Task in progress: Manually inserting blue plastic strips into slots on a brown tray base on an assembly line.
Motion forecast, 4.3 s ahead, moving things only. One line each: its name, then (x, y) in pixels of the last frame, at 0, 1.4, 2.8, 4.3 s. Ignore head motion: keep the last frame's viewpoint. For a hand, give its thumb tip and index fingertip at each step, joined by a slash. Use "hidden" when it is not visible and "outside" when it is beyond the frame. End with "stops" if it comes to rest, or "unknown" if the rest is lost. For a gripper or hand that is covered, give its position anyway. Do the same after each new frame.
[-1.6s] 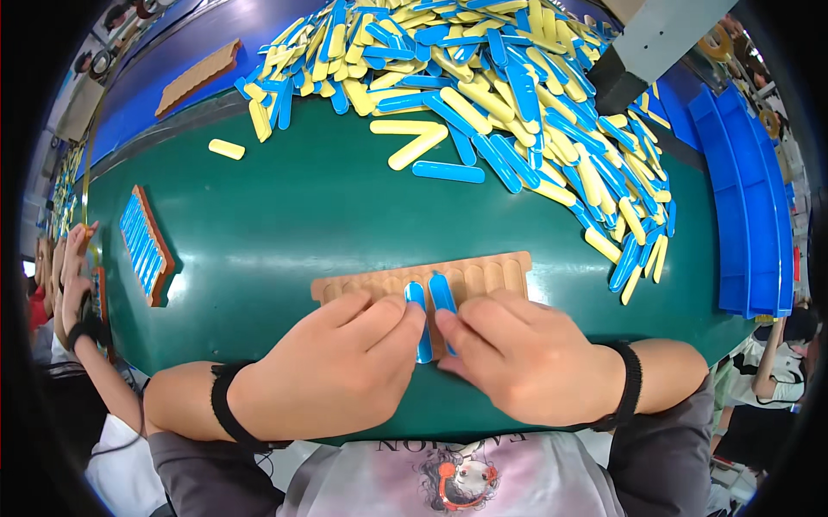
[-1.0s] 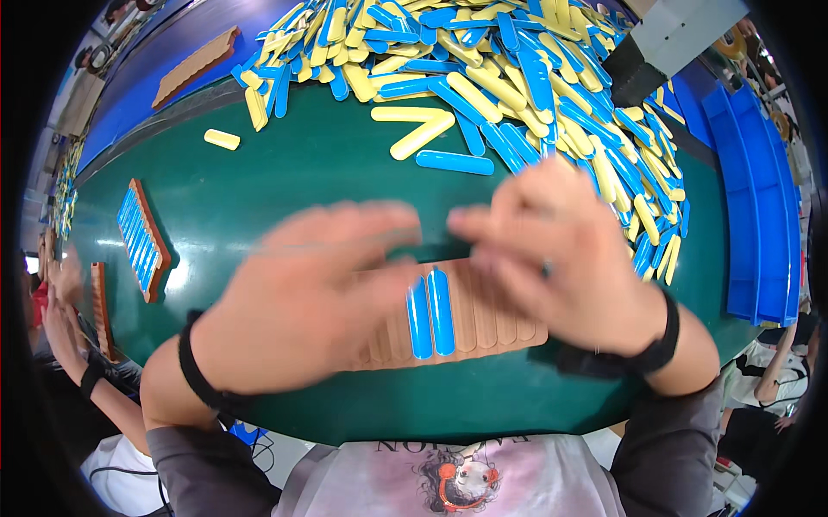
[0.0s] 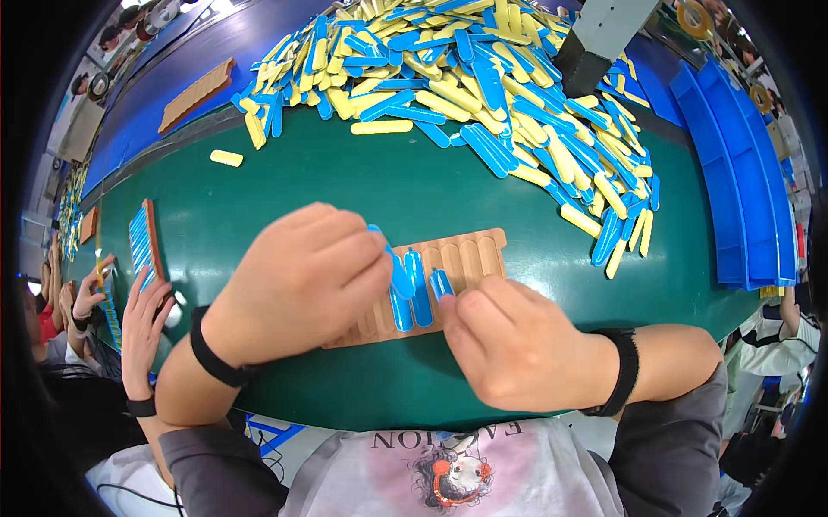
blue plastic strip: (392, 262) (383, 296) stops
blue plastic strip: hidden (491, 175) (463, 278) (474, 280)
blue plastic strip: hidden (494, 163) (488, 273) (497, 274)
left hand: (362, 282)/(378, 261) (365, 135)/(367, 131) (346, 314)/(359, 297) (338, 342)/(279, 239)
right hand: (471, 333)/(457, 304) (515, 176)/(514, 169) (494, 307)/(493, 292) (505, 285)/(497, 262)

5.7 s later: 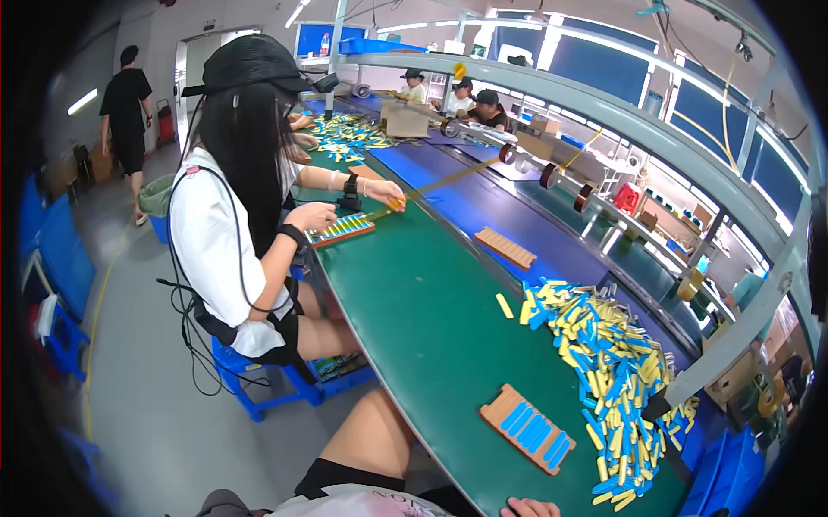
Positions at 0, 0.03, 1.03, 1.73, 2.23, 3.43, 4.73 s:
brown slotted tray: (528, 429) (528, 429) (528, 429) (528, 429) (528, 429) (529, 432) (541, 494)
left hand: (321, 431)/(321, 428) (318, 428)/(318, 426) (386, 300)/(388, 302) (364, 444)/(366, 441) (334, 499)/(335, 496) (442, 447)/(476, 410) (589, 466)/(593, 467)
right hand: outside/(500, 512) outside/(501, 513) outside outside/(494, 506) outside/(489, 500) (528, 480)/(554, 441) outside

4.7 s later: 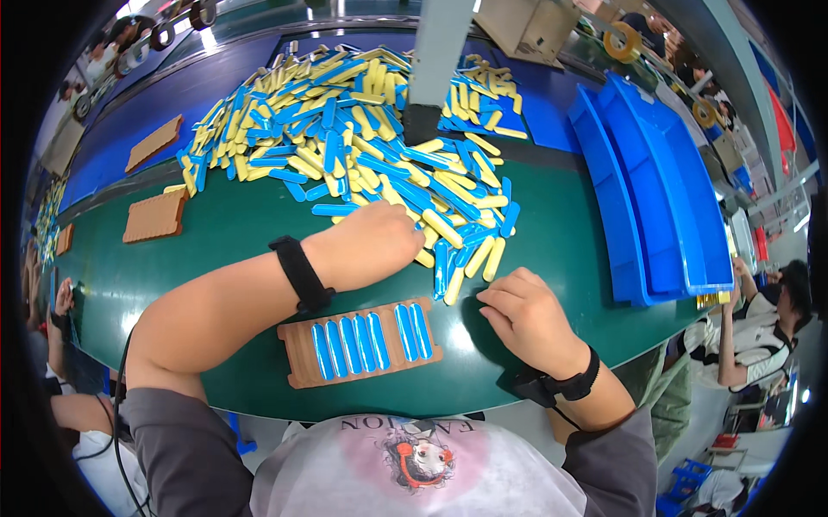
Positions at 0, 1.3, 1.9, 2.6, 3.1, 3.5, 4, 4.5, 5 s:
brown slotted tray: (360, 343) (360, 343) (360, 343) (360, 343) (360, 343) (353, 346) (341, 347) (341, 345) (324, 340)
blue plastic strip: (420, 331) (420, 331) (420, 331) (420, 331) (420, 331) (420, 331) (412, 330) (403, 329) (395, 329)
blue plastic strip: hidden (396, 336) (391, 335) (391, 335) (391, 335) (391, 335) (386, 335) (382, 334) (377, 334)
blue plastic strip: hidden (309, 440) (306, 345) (308, 351) (302, 350) (302, 350) (302, 350) (302, 350) (291, 346)
blue plastic strip: hidden hidden hidden hidden (443, 232) (300, 363) (304, 358) (304, 358) (289, 347)
left hand: (395, 251)/(403, 245) (321, 456)/(317, 441) (303, 384)/(305, 358) (302, 382)/(307, 356) (232, 364)/(234, 350) (314, 415)/(289, 326) (314, 402)/(291, 319) (311, 404)/(305, 361) (239, 384)/(184, 323)
right hand: (492, 310)/(486, 297) (423, 360)/(408, 342) (443, 354)/(425, 334) (465, 288)/(450, 270) (481, 274)/(472, 259) (329, 387)/(315, 368) (338, 375)/(318, 341) (392, 378)/(365, 337) (419, 367)/(369, 296)

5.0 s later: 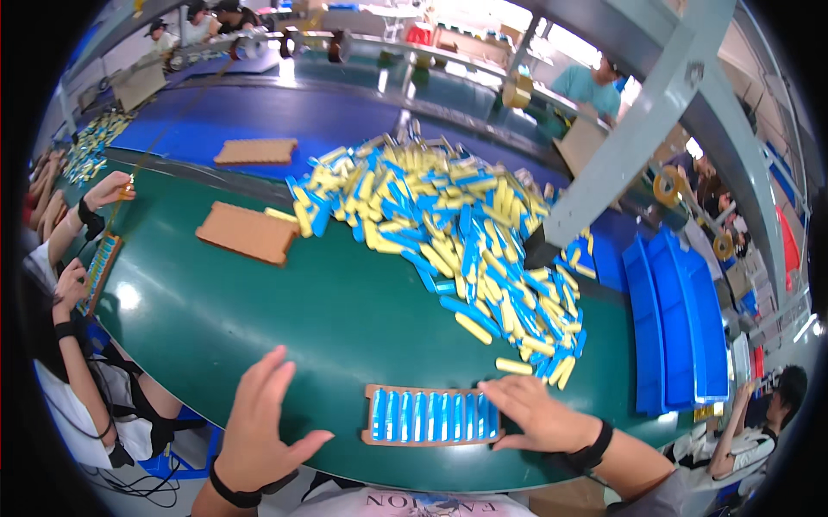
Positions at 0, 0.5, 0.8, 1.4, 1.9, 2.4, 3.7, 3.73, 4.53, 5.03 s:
brown slotted tray: (433, 416) (170, 316) (135, 290) stops
brown slotted tray: (247, 233) (247, 233) (251, 230) (262, 266) (431, 404) (437, 400) stops
blue plastic strip: hidden hidden hidden hidden hidden hidden (498, 379) (499, 379) (474, 405) (463, 397)
left hand: (323, 440)/(293, 369) (226, 443)/(169, 396) (212, 450)/(158, 407) (293, 430)/(267, 381) (392, 437)/(401, 362) (443, 230)/(439, 184) (419, 396)/(430, 390) (419, 398)/(432, 392) (414, 439)/(422, 420) (409, 410)/(426, 403)
right hand: (494, 448)/(478, 386) (211, 375)/(212, 289) (209, 297)/(208, 223) (285, 297)/(284, 256) (466, 406)/(462, 364) (497, 339)/(494, 302) (481, 402)/(485, 381) (479, 406)/(483, 383) (474, 414)/(464, 397) (468, 396)/(454, 379)

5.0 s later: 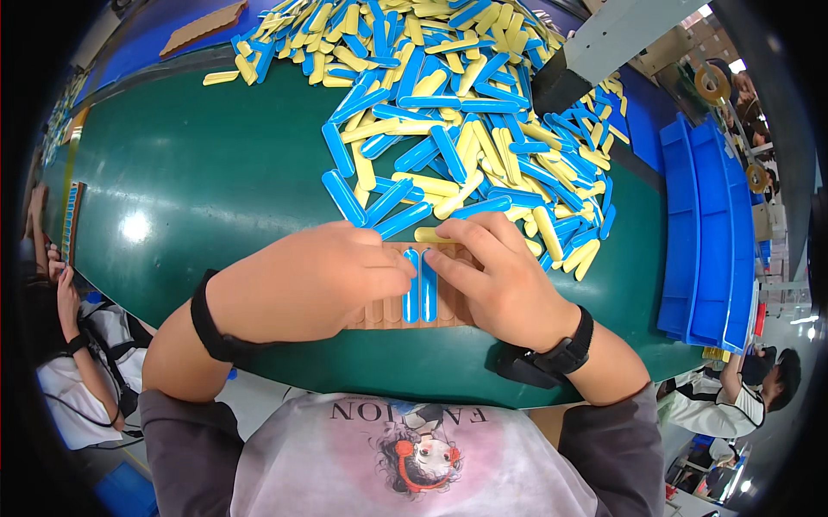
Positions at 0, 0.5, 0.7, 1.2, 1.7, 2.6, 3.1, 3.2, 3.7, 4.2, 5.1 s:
brown slotted tray: (396, 287) (396, 287) (396, 287) (396, 287) (396, 287) (416, 271) (416, 282) stops
blue plastic strip: (410, 286) (432, 284) stops
blue plastic strip: (428, 286) (451, 285) stops
blue plastic strip: hidden hidden hidden hidden (383, 281) (417, 286) stops
blue plastic strip: hidden hidden hidden hidden (446, 290) (468, 289) stops
blue plastic strip: hidden hidden hidden hidden hidden hidden hidden hidden (406, 262) (394, 282) (398, 286)
blue plastic strip: hidden hidden hidden hidden hidden hidden (530, 219) (524, 240) (487, 294) (481, 284) (483, 282)
left hand: (367, 296)/(390, 286) (379, 198)/(373, 186) (364, 176)/(373, 157) (355, 162)/(374, 126) (369, 330)/(387, 288) (358, 186)/(352, 169) (361, 260)/(356, 236) (353, 242)/(348, 215) (371, 260)/(376, 256) (362, 314)/(378, 300) (360, 295)/(379, 297)
right hand: (452, 276)/(430, 253) (456, 210)/(462, 199) (490, 187)/(482, 182) (486, 168)/(473, 164) (466, 333)/(455, 310) (520, 228)/(518, 220) (536, 232)/(535, 221) (529, 238)/(525, 229) (498, 293)/(496, 276) (503, 278)/(490, 264) (515, 231)/(509, 218)

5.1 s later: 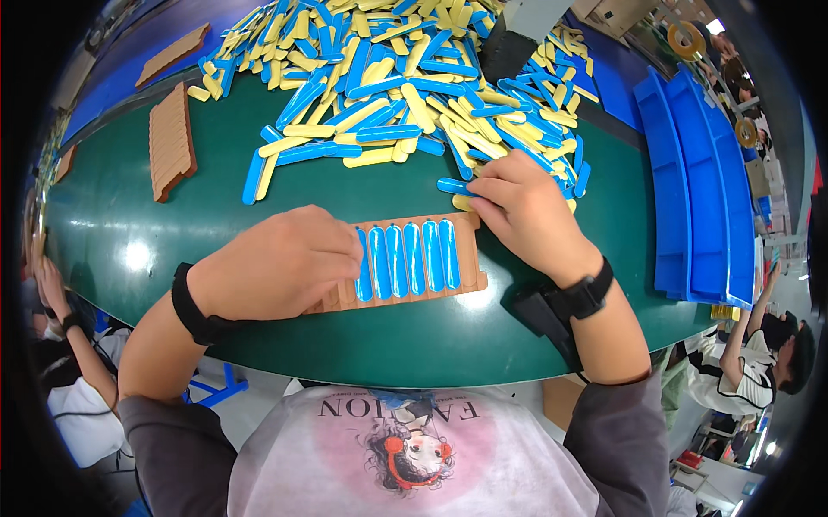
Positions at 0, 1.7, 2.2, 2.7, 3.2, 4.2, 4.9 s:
blue plastic strip: (463, 189) (467, 252) stops
blue plastic strip: hidden (275, 193) (275, 193) (276, 193) (289, 242) (311, 264) (311, 270)
blue plastic strip: hidden (374, 163) (374, 163) (372, 162) (362, 274) hidden (343, 265)
left hand: (329, 278)/(346, 278) (323, 311)/(342, 274) (282, 279)/(321, 259) (267, 205)/(267, 180) (271, 275)/(275, 247) (320, 278)/(351, 205) (237, 213)/(271, 174)
right hand: (481, 200)/(472, 187) (487, 269)/(477, 246) (512, 223)/(502, 208) (394, 181)/(393, 170) (410, 281)/(391, 265) (406, 303)/(383, 275) (492, 284)/(452, 207)

